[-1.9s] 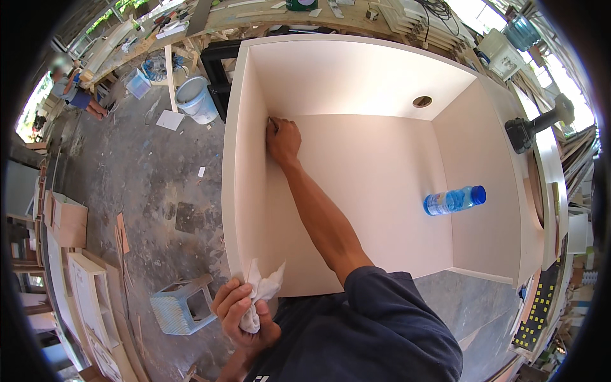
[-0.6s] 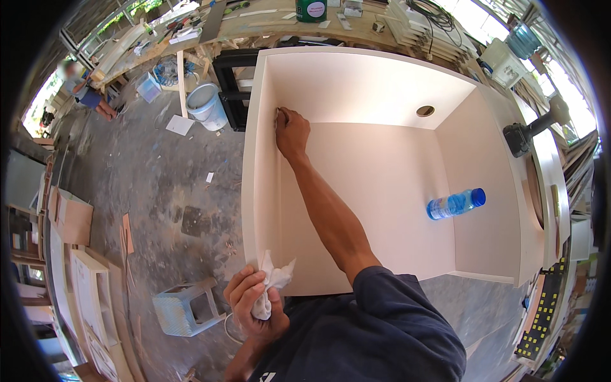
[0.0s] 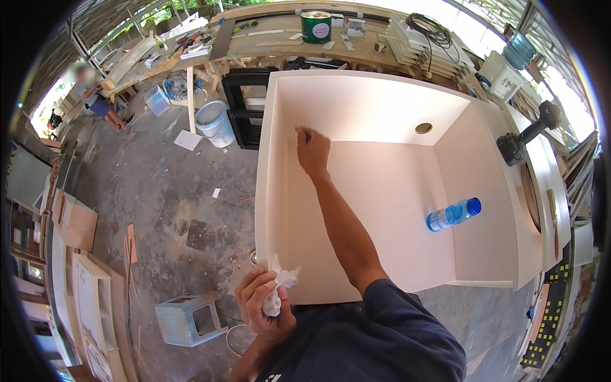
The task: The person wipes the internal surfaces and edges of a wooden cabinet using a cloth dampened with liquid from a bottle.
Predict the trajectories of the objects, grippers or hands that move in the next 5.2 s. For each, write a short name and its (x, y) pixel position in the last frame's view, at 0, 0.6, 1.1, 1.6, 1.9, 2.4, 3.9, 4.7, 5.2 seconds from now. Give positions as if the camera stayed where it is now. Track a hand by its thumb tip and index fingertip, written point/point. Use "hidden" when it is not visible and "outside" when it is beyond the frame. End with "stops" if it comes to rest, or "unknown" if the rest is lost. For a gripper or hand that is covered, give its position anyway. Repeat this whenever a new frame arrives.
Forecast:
white cloth: (278, 287) (278, 287) (280, 288) (281, 285) (280, 286) (282, 289) (278, 288) (279, 290) (326, 297)
flat metal blade: (301, 131) hidden hidden (323, 128) (316, 124) (301, 93) (287, 103) (352, 190) (401, 240)
left hand: (283, 287)/(271, 282) (282, 290)/(271, 285) (284, 289)/(274, 284) (289, 287)/(278, 283) (290, 289)/(278, 285) (289, 291)/(278, 287) (284, 290)/(271, 285) (284, 292)/(272, 288) (339, 307)/(321, 283)
right hand: (301, 131)/(300, 137) (288, 137)/(289, 145) (286, 88)/(287, 93) (337, 129)/(327, 123) (321, 132)/(322, 124) (315, 103)/(303, 91) (301, 115)/(287, 102) (360, 197)/(351, 187) (348, 280)/(350, 245)

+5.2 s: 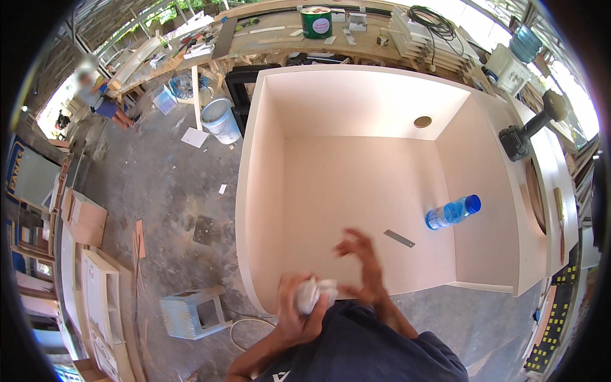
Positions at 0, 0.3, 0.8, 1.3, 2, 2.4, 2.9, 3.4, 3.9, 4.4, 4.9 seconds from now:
white cloth: (311, 293) (318, 258) (389, 137) (285, 178) (280, 272) (442, 246) (417, 293) (327, 305) (311, 303) (295, 301) (440, 271)
left hand: (325, 304)/(305, 279) (331, 282)/(299, 244) (232, 281)/(221, 257) (226, 284)/(225, 257) (213, 293)/(205, 268) (354, 272)/(358, 263) (288, 302)/(291, 293) (283, 315)/(283, 304) (238, 312)/(235, 300) (209, 302)/(209, 293) (193, 302)/(190, 291)
right hand: (339, 277)/(342, 242) (323, 258)/(320, 239) (389, 138)/(403, 135) (296, 190)/(283, 178) (290, 282)/(280, 272) (444, 256)/(447, 243) (428, 292)/(430, 282) (321, 315)/(328, 286) (298, 311)/(308, 276) (294, 310)/(297, 281) (437, 284)/(447, 265)

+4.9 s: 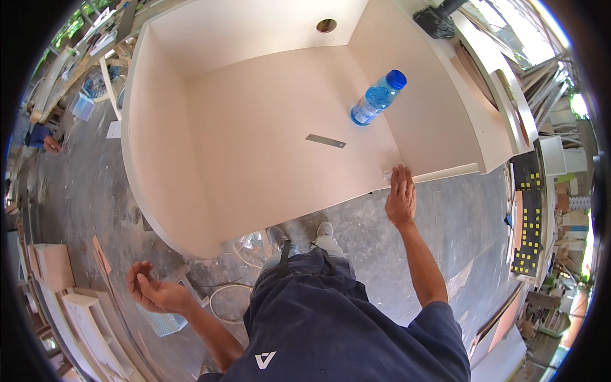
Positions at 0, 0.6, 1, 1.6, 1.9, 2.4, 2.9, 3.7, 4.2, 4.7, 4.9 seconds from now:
white cloth: (390, 175) (392, 175) (378, 180) (380, 184) (320, 217) (383, 183) (293, 210) (273, 217) (293, 228) (226, 232) (244, 233)
left hand: (136, 279)/(130, 267) (303, 223)/(311, 209) (319, 224)/(326, 196) (271, 228)/(282, 207) (218, 208)/(219, 184) (116, 173)/(104, 156) (122, 174)/(106, 156) (148, 168)/(126, 146) (146, 176)/(124, 153) (144, 182)/(121, 158) (148, 182)/(123, 156)
right hand: (391, 190)/(396, 167) (393, 192)/(394, 171) (371, 196)/(378, 177) (378, 180)/(385, 180) (307, 213)/(312, 203) (371, 179)/(387, 171) (281, 206)/(297, 196) (258, 215)/(275, 209) (284, 227)/(287, 225) (220, 238)/(221, 229) (220, 240)/(223, 233)

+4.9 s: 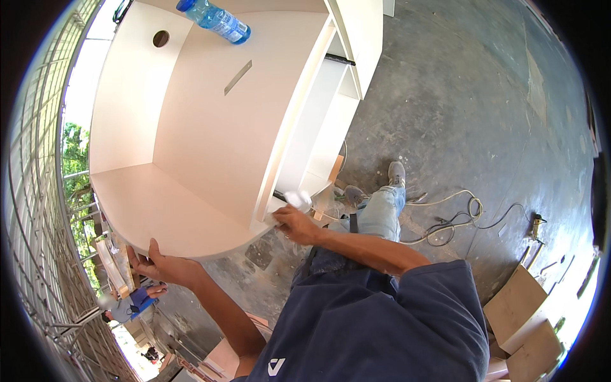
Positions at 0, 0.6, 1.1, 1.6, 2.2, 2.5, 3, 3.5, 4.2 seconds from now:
white cloth: (292, 203) (286, 212) (280, 215) (277, 215) (283, 206) (312, 198) (270, 128) (287, 101) (322, 28)
left hand: (151, 241)/(130, 244) (153, 237)/(130, 239) (150, 243)/(128, 247) (148, 242)/(126, 246) (149, 243)/(127, 247) (153, 245)/(131, 248) (156, 244)/(132, 246) (159, 242)/(135, 243) (253, 147)/(236, 128)
right hand: (278, 227)/(275, 220) (287, 216)/(283, 213) (278, 220)/(286, 218) (275, 220)/(280, 218) (274, 219)/(274, 219) (288, 200)/(295, 198) (290, 142)/(269, 133) (285, 128)/(281, 108) (330, 41)/(325, 27)

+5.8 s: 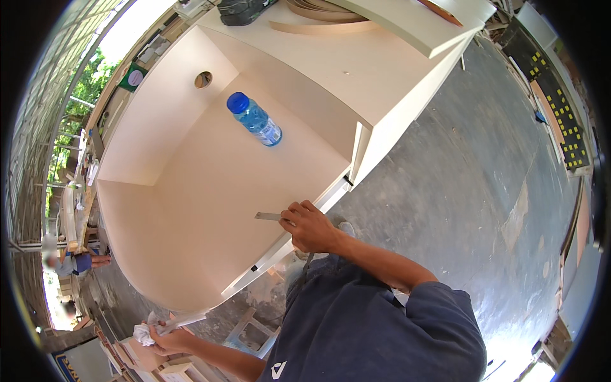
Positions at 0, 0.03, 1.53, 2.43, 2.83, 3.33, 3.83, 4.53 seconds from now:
white cloth: (145, 332) (143, 330) (132, 301) (132, 301) (132, 303) (130, 324) (281, 192) (318, 172)
flat metal blade: (271, 217) (273, 216) (306, 191) (309, 191) (325, 178) (384, 221) (417, 247) (415, 253)
left hand: (149, 327)/(139, 326) (146, 325)/(136, 325) (139, 295)/(137, 290) (138, 294)/(137, 289) (140, 298)/(138, 293) (131, 310)/(122, 321) (291, 198)/(273, 179) (325, 187)/(314, 162)
right hand: (296, 230)/(286, 222) (298, 230)/(288, 222) (324, 201)/(317, 193) (327, 200)/(320, 194) (337, 189)/(332, 181) (329, 208)/(327, 202) (415, 253)/(413, 252) (413, 259)/(413, 260)

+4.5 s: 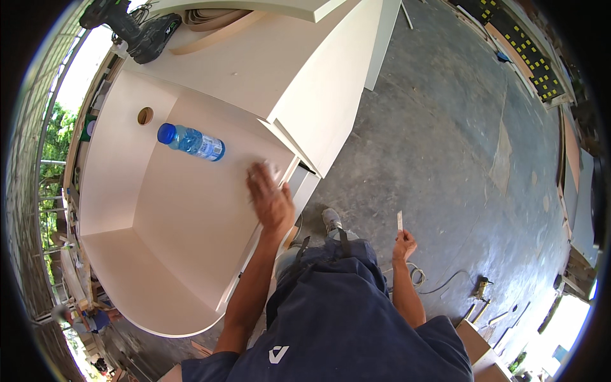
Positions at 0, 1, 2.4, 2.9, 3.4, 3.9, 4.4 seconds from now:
white cloth: (269, 171) hidden (247, 294) (248, 298) (250, 300) (256, 308) (251, 316)
flat metal blade: (400, 223) (388, 215) hidden hidden hidden hidden hidden
left hand: (281, 184)/(262, 163) (288, 178)/(287, 160) (254, 300)/(247, 291) (253, 305)/(242, 298) (252, 305)/(243, 301) (259, 315)/(253, 309) (255, 321)/(248, 317)
right hand: (400, 230)/(401, 230) (389, 222)/(391, 223) (301, 219)/(301, 214) (272, 267)/(276, 265) (256, 291)/(254, 285) (249, 301)/(242, 296) (247, 304)/(240, 297)

